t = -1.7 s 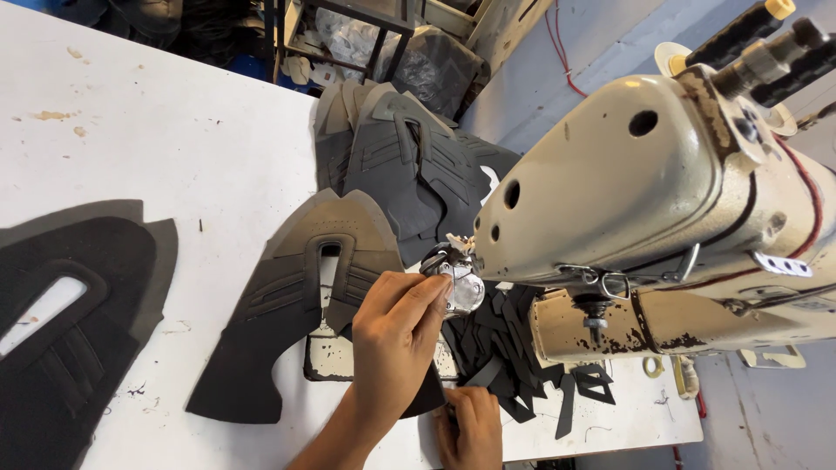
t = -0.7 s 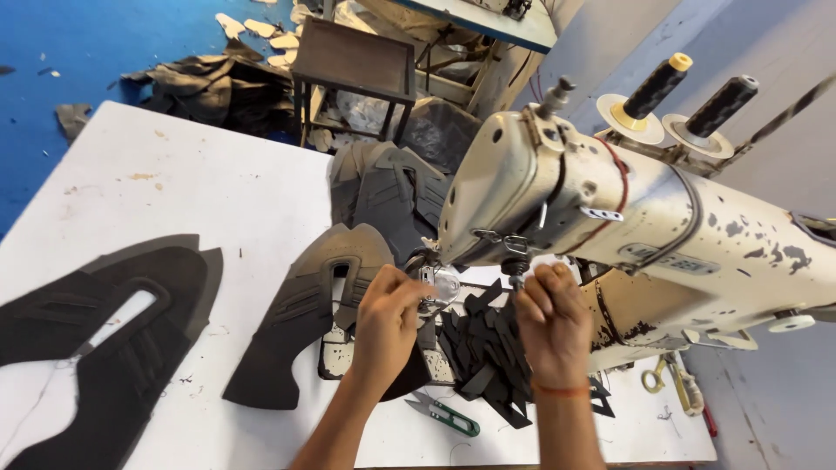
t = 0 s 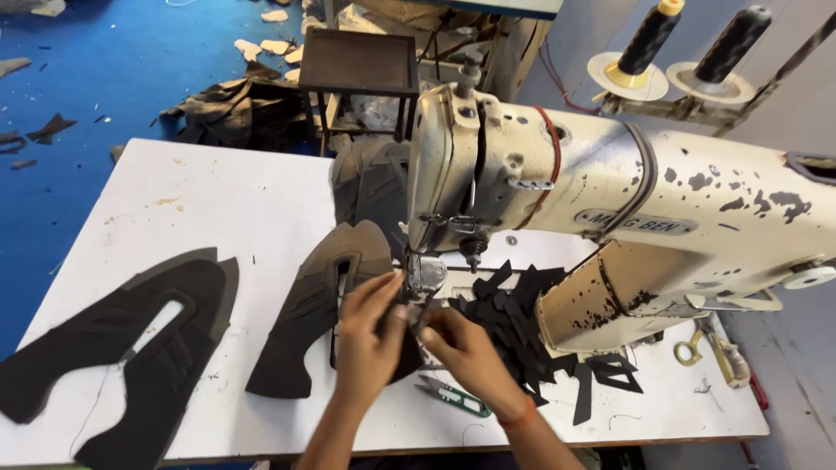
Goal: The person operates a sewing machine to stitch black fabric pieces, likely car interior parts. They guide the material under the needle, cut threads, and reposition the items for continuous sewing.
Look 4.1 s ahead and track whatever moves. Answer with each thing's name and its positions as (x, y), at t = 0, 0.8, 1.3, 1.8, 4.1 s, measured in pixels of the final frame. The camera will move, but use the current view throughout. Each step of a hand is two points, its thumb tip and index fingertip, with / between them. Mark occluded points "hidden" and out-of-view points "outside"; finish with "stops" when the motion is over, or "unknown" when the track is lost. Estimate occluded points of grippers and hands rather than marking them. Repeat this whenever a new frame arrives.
black fabric shoe upper: (324, 290) (347, 272) (367, 261) (367, 238) (366, 222)
left hand: (399, 306)/(392, 276) (380, 296)/(383, 301) (396, 273)/(394, 266) (403, 259)/(396, 272) (419, 237)/(415, 221)
right hand: (424, 331)/(424, 321) (423, 333)/(416, 332) (436, 305)/(427, 305) (481, 278)/(473, 292) outside/(804, 216)

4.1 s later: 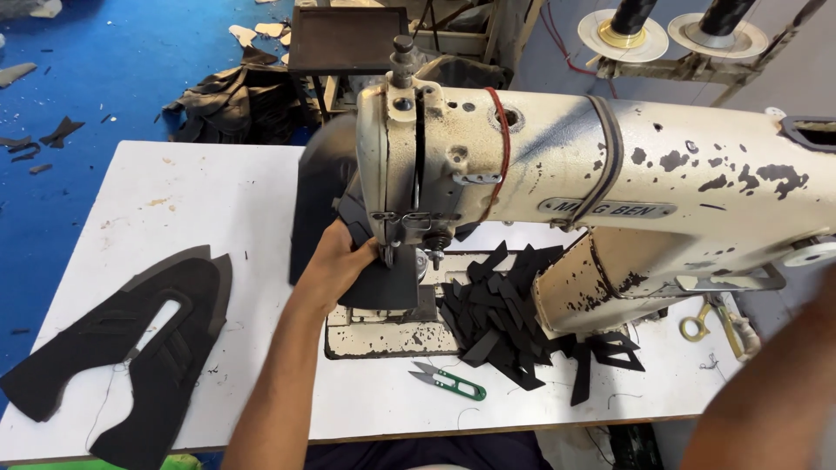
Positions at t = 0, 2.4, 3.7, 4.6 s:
black fabric shoe upper: (342, 219) (377, 341) (355, 333) (353, 314)
left hand: (388, 235)/(386, 218) (361, 270)/(365, 268) (365, 271)/(362, 264) (371, 240)/(379, 225)
right hand: outside/(821, 182) (797, 270)/(785, 267) (394, 306)/(393, 279) (391, 285)/(390, 273)

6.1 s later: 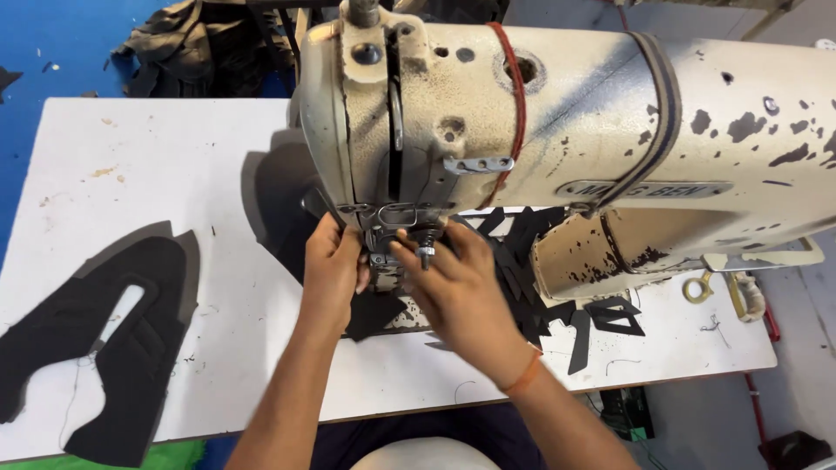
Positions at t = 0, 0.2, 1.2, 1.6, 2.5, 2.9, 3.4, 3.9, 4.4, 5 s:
black fabric shoe upper: (290, 209) (271, 197) (275, 218) (297, 265) (281, 203) stops
black fabric shoe upper: (111, 333) (111, 333) (111, 333) (111, 333) (388, 343) (396, 338) (401, 368) (404, 349) (400, 342) (392, 335)
stack of black shoe uppers: hidden hidden hidden hidden hidden hidden (103, 346) (103, 346) (103, 346) outside
small black fabric strip: hidden hidden hidden hidden hidden hidden hidden (456, 357) (393, 396) (391, 389)
left hand: (357, 218)/(369, 224) (356, 223)/(365, 219) (346, 235)/(355, 241) (294, 293)/(289, 272) (385, 416)/(378, 388) (348, 424)/(347, 404) (356, 425)/(352, 414) (359, 396)/(353, 393) (243, 339)/(218, 325) outside
right hand: (412, 285)/(403, 249) (414, 286)/(386, 250) (688, 271)/(719, 266) (664, 285)/(699, 275) (407, 414)/(399, 377) (446, 378)/(446, 333) (498, 263)/(508, 251) (474, 343)/(482, 317) (400, 378)/(395, 357) (401, 376)/(393, 355)

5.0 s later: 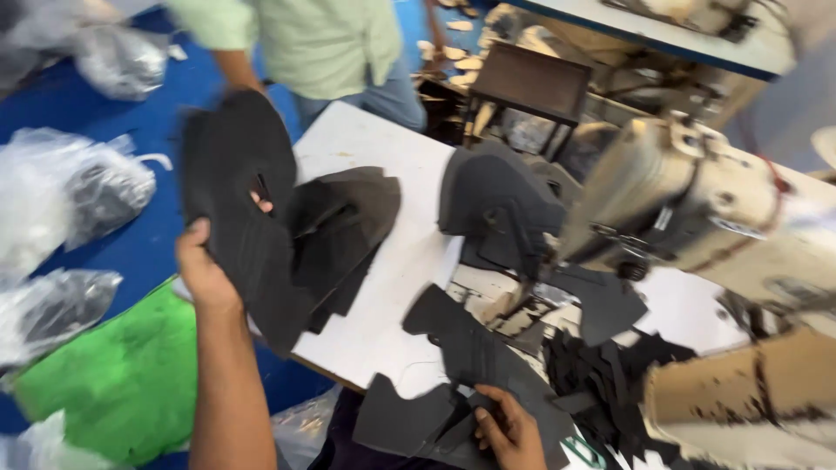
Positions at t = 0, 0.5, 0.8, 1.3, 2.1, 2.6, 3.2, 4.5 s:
stack of black shoe uppers: (242, 209) (281, 249) (243, 205) (311, 229) (312, 239) (312, 237) (304, 239) (311, 235)
left hand: (214, 224)/(232, 186) (166, 259)/(266, 226) (262, 262)/(228, 181) (376, 250)/(354, 206) (378, 248)/(353, 201) (386, 242)/(364, 183) (358, 258)/(360, 187) (451, 403)/(446, 383)

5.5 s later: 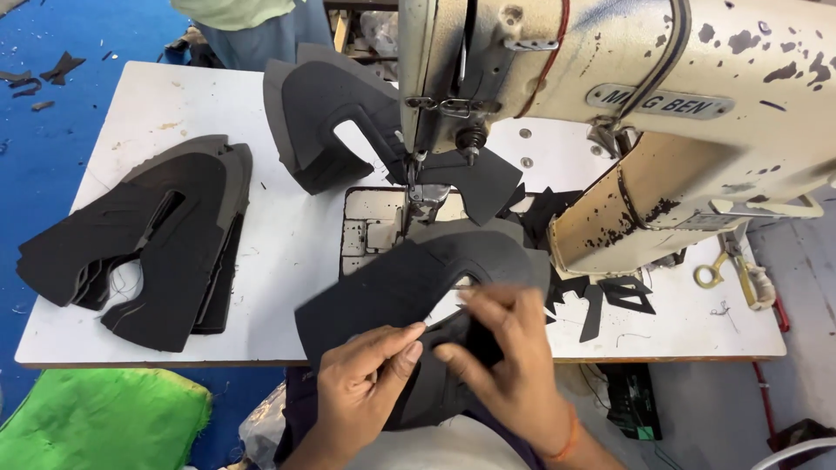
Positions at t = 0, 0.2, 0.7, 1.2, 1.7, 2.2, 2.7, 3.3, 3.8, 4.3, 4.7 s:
black fabric shoe upper: (425, 300) (444, 314) (452, 295) (439, 298) (445, 306) (474, 312) (491, 310) (483, 284) (438, 241) (416, 221) (411, 221)
small black fabric strip: hidden hidden (439, 335) (441, 335) (446, 336) (467, 349) (472, 347) (471, 315) (422, 240) (405, 221) (398, 219)
left hand: (421, 350)/(421, 326) (424, 346)/(427, 321) (431, 340)/(420, 299) (433, 358)/(430, 332) (435, 351)/(439, 339) (451, 364)/(452, 355) (468, 356)/(466, 343) (474, 326)/(472, 320) (424, 224)/(423, 220) (406, 193)/(407, 194) (401, 185)/(402, 187)
right hand: (439, 347)/(461, 295) (459, 349)/(455, 303) (455, 355)/(455, 320) (461, 352)/(461, 330) (472, 346)/(466, 292) (492, 373)/(485, 326) (490, 357)/(498, 344) (490, 325)/(498, 312) (448, 221)/(450, 199) (431, 192)/(427, 167) (428, 184)/(424, 164)

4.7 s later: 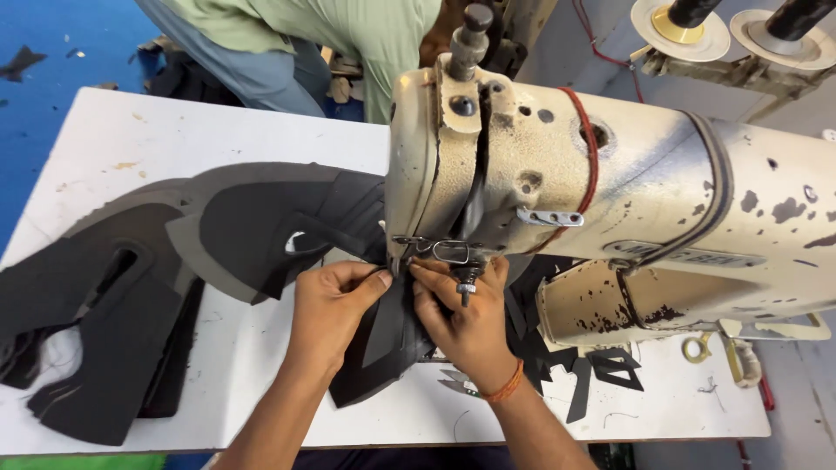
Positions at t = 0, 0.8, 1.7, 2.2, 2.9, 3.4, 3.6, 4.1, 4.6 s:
black fabric shoe upper: (281, 225) (281, 225) (298, 237) hidden hidden hidden hidden hidden hidden
black fabric shoe upper: (398, 326) (413, 310) (387, 313) (399, 312) (390, 315) (380, 312) (379, 302) (381, 286) (377, 272)
small black fabric strip: (384, 324) (386, 323) (380, 318) (377, 315) (385, 304) (381, 303) (380, 295) (384, 275) hidden
left hand: (388, 276)/(389, 275) (390, 286)/(389, 280) (380, 275)/(377, 271) (379, 280)/(378, 274) (382, 274)/(384, 260) (383, 285)/(381, 266) (382, 284)/(383, 251) (384, 265)/(391, 224) (388, 252)/(393, 215)
right hand: (419, 289)/(415, 269) (701, 326)/(714, 329) (442, 221)/(429, 187) (454, 323)/(457, 301) (394, 319)/(411, 287) (392, 309)/(408, 275) (395, 299)/(409, 264) (414, 273)/(416, 255) (416, 257)/(412, 254)

